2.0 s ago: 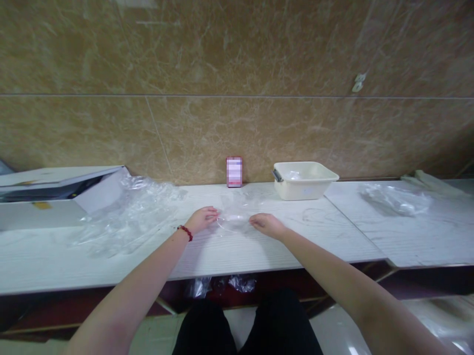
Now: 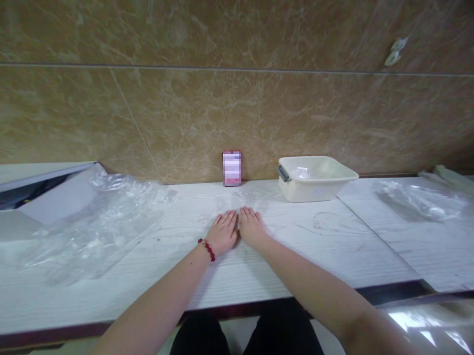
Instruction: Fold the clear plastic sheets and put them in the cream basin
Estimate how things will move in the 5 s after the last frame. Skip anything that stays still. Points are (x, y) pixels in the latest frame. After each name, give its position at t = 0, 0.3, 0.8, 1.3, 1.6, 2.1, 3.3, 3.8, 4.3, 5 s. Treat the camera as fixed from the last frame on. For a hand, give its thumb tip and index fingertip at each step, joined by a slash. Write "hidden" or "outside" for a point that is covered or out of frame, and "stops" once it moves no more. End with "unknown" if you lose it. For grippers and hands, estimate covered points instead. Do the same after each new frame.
left hand: (237, 229)/(238, 215) (232, 222)/(234, 210) (244, 210)/(247, 202) (242, 201)/(242, 192) (223, 202)/(222, 195) (205, 217)/(200, 206) (212, 209)/(207, 205) (205, 201)/(204, 201) (210, 201)/(215, 204) (216, 220)/(219, 213)
right hand: (241, 221)/(240, 209) (237, 221)/(239, 210) (236, 223)/(240, 211) (235, 222)/(240, 210) (235, 223)/(240, 210) (222, 244)/(221, 223) (214, 264)/(207, 248) (235, 220)/(230, 219) (238, 214)/(233, 212) (229, 235)/(222, 221)

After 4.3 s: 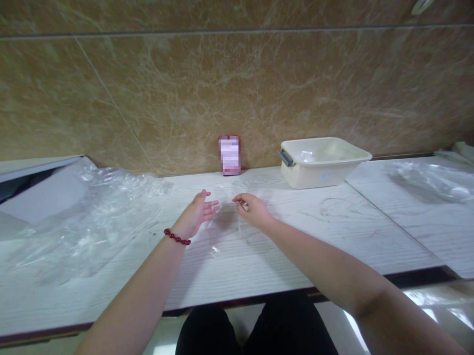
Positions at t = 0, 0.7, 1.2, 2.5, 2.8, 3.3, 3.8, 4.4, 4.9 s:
clear plastic sheet: (233, 214) (234, 213) (235, 213) (239, 213) (240, 213) (239, 213) (244, 211) (246, 210) (248, 212)
left hand: (206, 191)/(212, 194) (214, 211)/(217, 204) (218, 224)/(220, 211) (217, 208)/(216, 198) (217, 208)/(216, 200) (216, 199)/(215, 193) (245, 189)/(244, 188) (247, 195)/(250, 194) (244, 201)/(244, 196)
right hand: (238, 204)/(233, 202) (229, 227)/(220, 212) (228, 239)/(222, 218) (268, 192)/(273, 190) (268, 191)/(269, 192) (262, 194)/(261, 186) (255, 196)/(254, 186) (252, 205)/(248, 190) (259, 204)/(256, 201)

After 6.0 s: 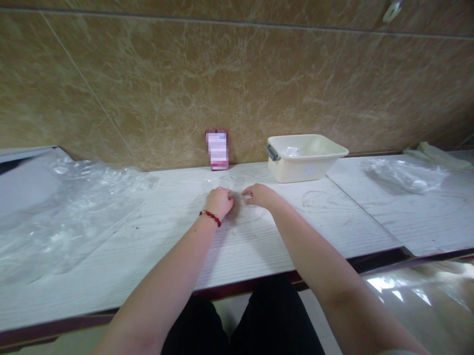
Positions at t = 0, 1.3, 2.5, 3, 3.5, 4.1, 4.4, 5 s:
clear plastic sheet: (234, 205) (234, 204) (233, 205) (232, 203) (227, 208) (226, 222) (226, 226) (226, 236)
left hand: (232, 197)/(231, 194) (244, 210)/(240, 202) (238, 207)/(234, 199) (212, 181)/(212, 184) (198, 209)/(202, 209) (203, 251)/(208, 238) (219, 253)/(220, 234) (209, 274)/(216, 271)
right hand: (246, 202)/(243, 195) (248, 205)/(243, 195) (251, 206)/(244, 195) (252, 197)/(247, 189) (257, 200)/(252, 198) (256, 237)/(253, 237) (258, 234)/(251, 233) (255, 260)/(244, 237)

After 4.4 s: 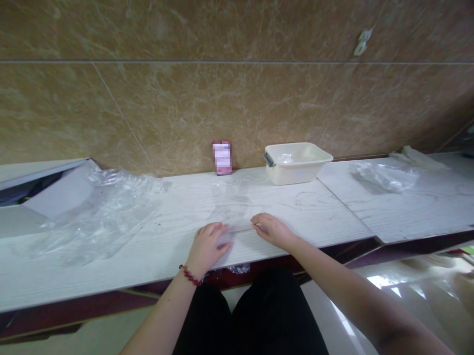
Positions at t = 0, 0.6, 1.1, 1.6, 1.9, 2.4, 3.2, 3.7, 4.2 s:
clear plastic sheet: (233, 221) (232, 229) (232, 233) (231, 222) (229, 216) (227, 210) (230, 208) (232, 209) (236, 211)
left hand: (228, 242)/(227, 228) (221, 256)/(226, 254) (222, 269)/(226, 266) (215, 219)/(216, 217) (214, 204)/(213, 206) (211, 206)/(205, 198) (213, 203)/(215, 201) (233, 213)/(229, 202) (240, 219)/(232, 205)
right hand: (257, 227)/(252, 226) (255, 247)/(246, 230) (254, 250)/(244, 247) (248, 217)/(246, 217) (244, 206)/(245, 206) (245, 203)/(245, 203) (245, 201)/(246, 193) (246, 204)/(247, 193) (248, 205)/(250, 198)

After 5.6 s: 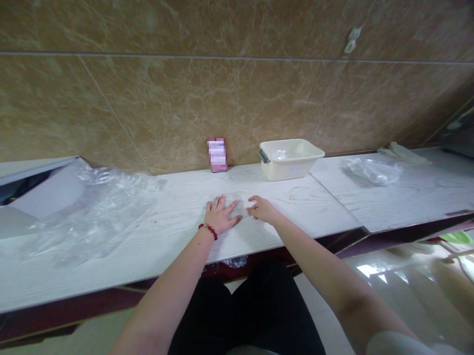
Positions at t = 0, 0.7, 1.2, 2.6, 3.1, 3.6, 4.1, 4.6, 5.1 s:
clear plastic sheet: (231, 208) (229, 207) (223, 209) (221, 210) (225, 209) (227, 209) (231, 210) (232, 209) (235, 210)
left hand: (241, 217)/(236, 201) (234, 213)/(233, 201) (205, 214)/(202, 205) (208, 211)/(208, 199) (225, 212)/(224, 202) (221, 217)/(213, 201) (213, 213)/(210, 201) (222, 213)/(219, 201) (235, 218)/(235, 207)
right hand: (246, 210)/(247, 203) (236, 201)/(234, 195) unknown

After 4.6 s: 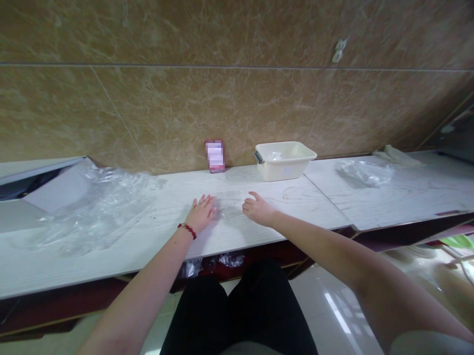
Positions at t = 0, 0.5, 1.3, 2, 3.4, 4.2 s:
clear plastic sheet: (227, 206) (229, 207) (231, 210) (216, 194) (221, 189) (218, 183)
left hand: (217, 210)/(215, 199) (229, 215)/(230, 204) (220, 200)/(227, 196) (206, 189)/(210, 183) (213, 190)/(214, 185) (209, 187)/(208, 181)
right hand: (247, 211)/(247, 214) (246, 207)/(244, 206) (243, 195)/(240, 200) (227, 186)/(224, 185) (231, 182)/(234, 178) (227, 183)/(228, 188)

